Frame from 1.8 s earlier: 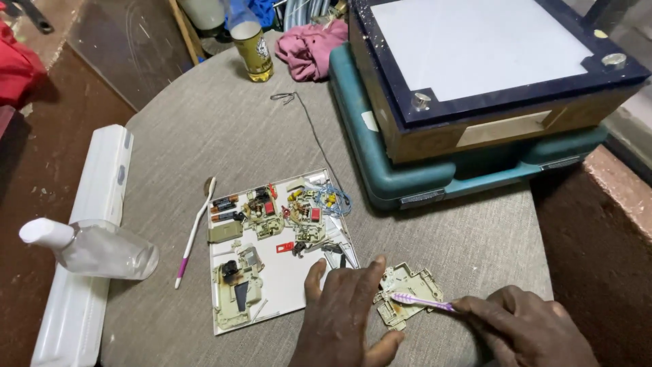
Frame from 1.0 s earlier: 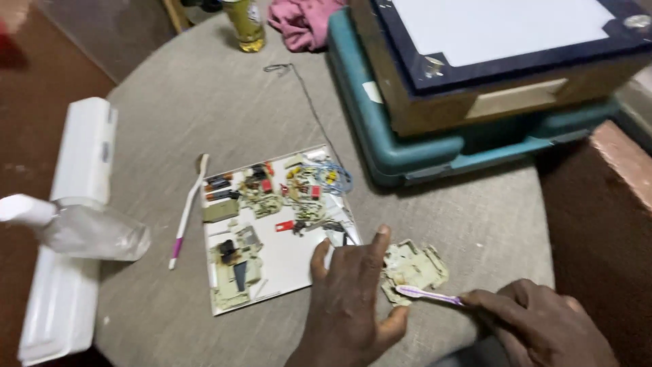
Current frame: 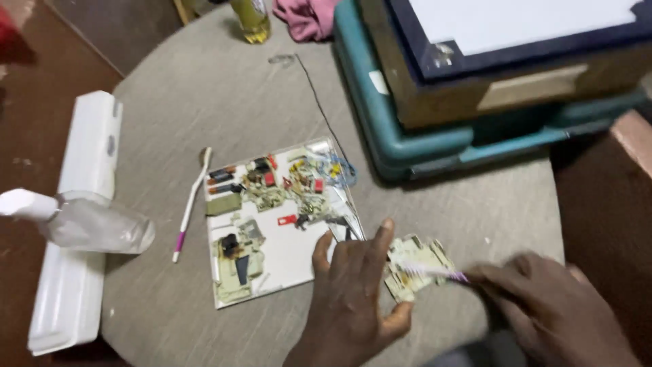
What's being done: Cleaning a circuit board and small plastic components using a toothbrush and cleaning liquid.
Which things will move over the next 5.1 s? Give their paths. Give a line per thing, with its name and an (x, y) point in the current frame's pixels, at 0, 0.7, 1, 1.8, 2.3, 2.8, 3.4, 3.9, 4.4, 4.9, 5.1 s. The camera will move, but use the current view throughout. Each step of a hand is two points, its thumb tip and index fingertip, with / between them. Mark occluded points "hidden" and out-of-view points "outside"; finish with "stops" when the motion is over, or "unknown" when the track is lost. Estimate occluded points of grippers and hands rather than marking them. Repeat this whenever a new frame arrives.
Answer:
purple and white toothbrush with striped head: (458, 276) (465, 271) (462, 266) (458, 268) (432, 275) (429, 271) (435, 290) (449, 272) (462, 296) (480, 272) (468, 271)
left hand: (406, 308)/(389, 226) (406, 311)/(394, 243) (408, 315)/(395, 247) (406, 312)/(387, 223) (407, 309)/(384, 222) (405, 307)/(384, 221) (403, 310)/(387, 224) (403, 308)/(391, 222) (405, 307)/(392, 222) (405, 307)/(397, 223) (403, 310)/(396, 225)
right hand: (494, 300)/(467, 272) (496, 293)/(475, 266) (496, 289)/(470, 259) (490, 297)/(466, 266) (462, 319)/(441, 274) (452, 311)/(436, 273) (469, 330)/(444, 294) (482, 318)/(453, 274) (502, 328)/(469, 301) (527, 285)/(488, 265) (512, 282)/(468, 266)

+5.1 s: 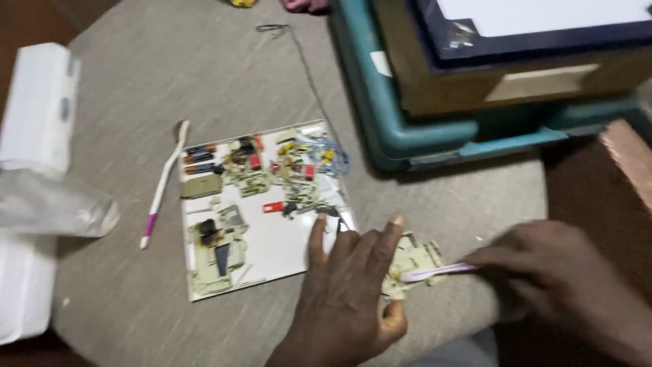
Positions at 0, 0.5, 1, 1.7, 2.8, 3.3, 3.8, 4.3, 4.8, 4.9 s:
purple and white toothbrush with striped head: (461, 268) (460, 264) (435, 274) (436, 272) (452, 310) (458, 312) (449, 305) (431, 294) (437, 299) (447, 318)
left hand: (397, 307)/(398, 218) (400, 304)/(400, 216) (396, 306)/(396, 218) (396, 305)/(394, 215) (408, 298)/(393, 212) (410, 298)/(395, 211) (407, 297)/(390, 211) (399, 296)/(381, 209) (405, 297)/(388, 210) (404, 299)/(389, 213)
right hand: (503, 281)/(461, 263) (506, 277)/(465, 256) (472, 283)/(441, 268) (474, 284)/(447, 268) (469, 332)/(461, 299) (477, 343)/(466, 327) (472, 334)/(464, 315) (460, 336)/(431, 295) (473, 349)/(450, 311) (470, 333)/(446, 300)

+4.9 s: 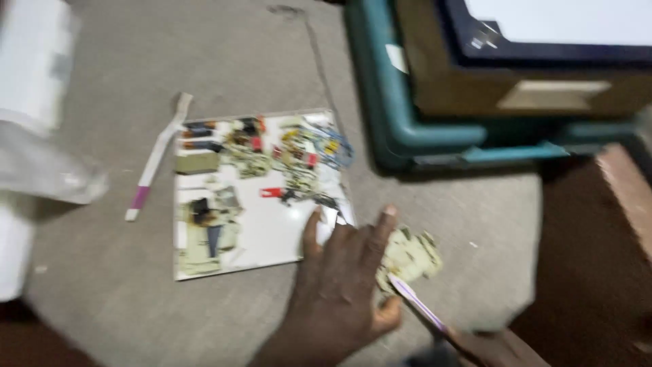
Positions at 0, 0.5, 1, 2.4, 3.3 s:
purple and white toothbrush with striped head: (435, 320) (490, 290) (473, 299) (469, 300) (463, 272)
left hand: (397, 296)/(392, 208) (398, 295)/(393, 213) (398, 297)/(388, 229) stops
right hand: (456, 336)/(437, 302) (507, 319)/(496, 289) (484, 340)/(476, 306) (489, 330)/(471, 305) (476, 308)/(453, 278)

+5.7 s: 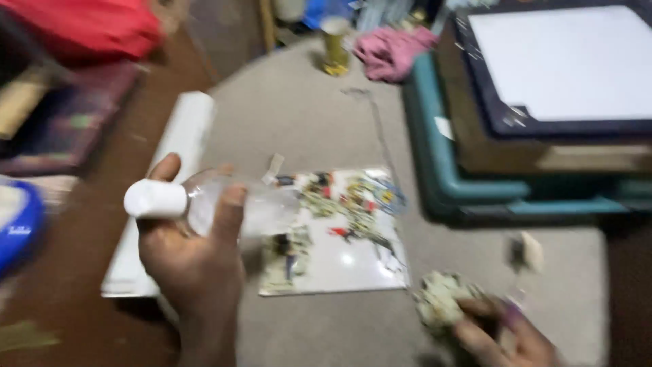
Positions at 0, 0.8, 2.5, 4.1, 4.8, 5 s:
purple and white toothbrush with striped head: hidden (624, 338) (540, 313) (582, 319) (533, 340) (610, 315)
clear bottle of cleaning liquid with white cap: (216, 205) (592, 294) (500, 287) (230, 167) stops
left hand: (243, 194)/(184, 168) (409, 343)/(395, 308) (489, 364)/(452, 286) (202, 219)/(213, 178) (451, 360)/(433, 282) (448, 348)/(433, 282)

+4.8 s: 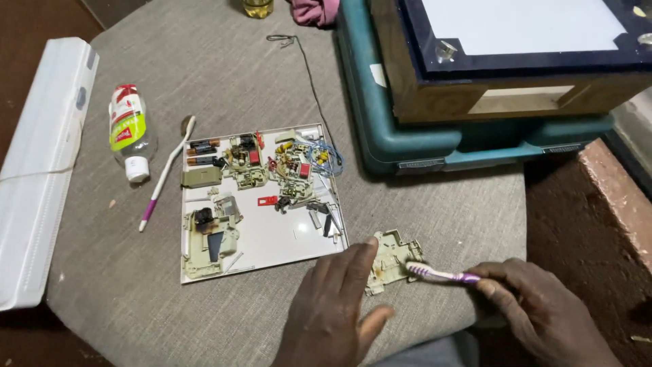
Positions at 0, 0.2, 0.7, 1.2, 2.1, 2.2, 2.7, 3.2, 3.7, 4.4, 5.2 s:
purple and white toothbrush with striped head: (466, 278) (531, 247) (554, 228) (475, 267) (445, 277) (426, 280) (429, 283) (439, 290) (427, 284) (445, 276) (431, 284)
left hand: (391, 311)/(371, 238) (389, 300)/(370, 238) (384, 298)/(363, 231) (382, 299)/(365, 233) (385, 301)/(360, 228) stops
right hand: (485, 288)/(471, 275) (530, 266)/(512, 262) (557, 234)/(541, 227) (495, 274)/(476, 262) (454, 293)/(440, 277) (446, 295)/(432, 280) (448, 295)/(434, 281) (458, 300)/(443, 289) (442, 288)/(431, 274) (454, 287)/(439, 268) (441, 290)/(425, 273)

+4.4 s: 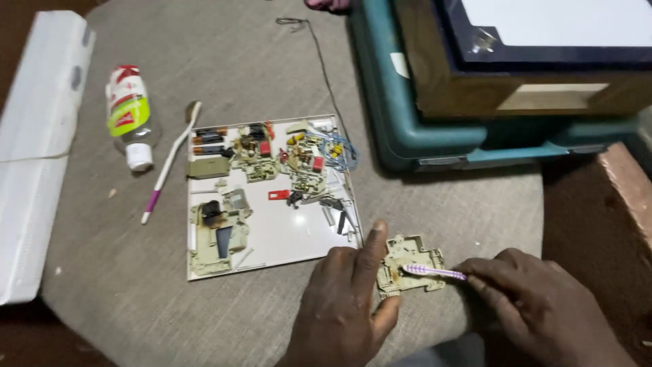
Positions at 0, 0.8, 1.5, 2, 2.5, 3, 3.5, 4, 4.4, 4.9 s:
purple and white toothbrush with striped head: (458, 275) (445, 283) (449, 288) (444, 274) (439, 275) (445, 288) (446, 289) (437, 284) (440, 283) (454, 281)
right hand: (468, 287)/(452, 266) (455, 290)/(438, 271) (466, 299)/(446, 275) (459, 294)/(443, 272) (460, 295)/(442, 275) (462, 294)/(441, 275) (458, 291)/(438, 272) (452, 288)/(432, 278) (456, 283)/(433, 279) (455, 281)/(449, 280)

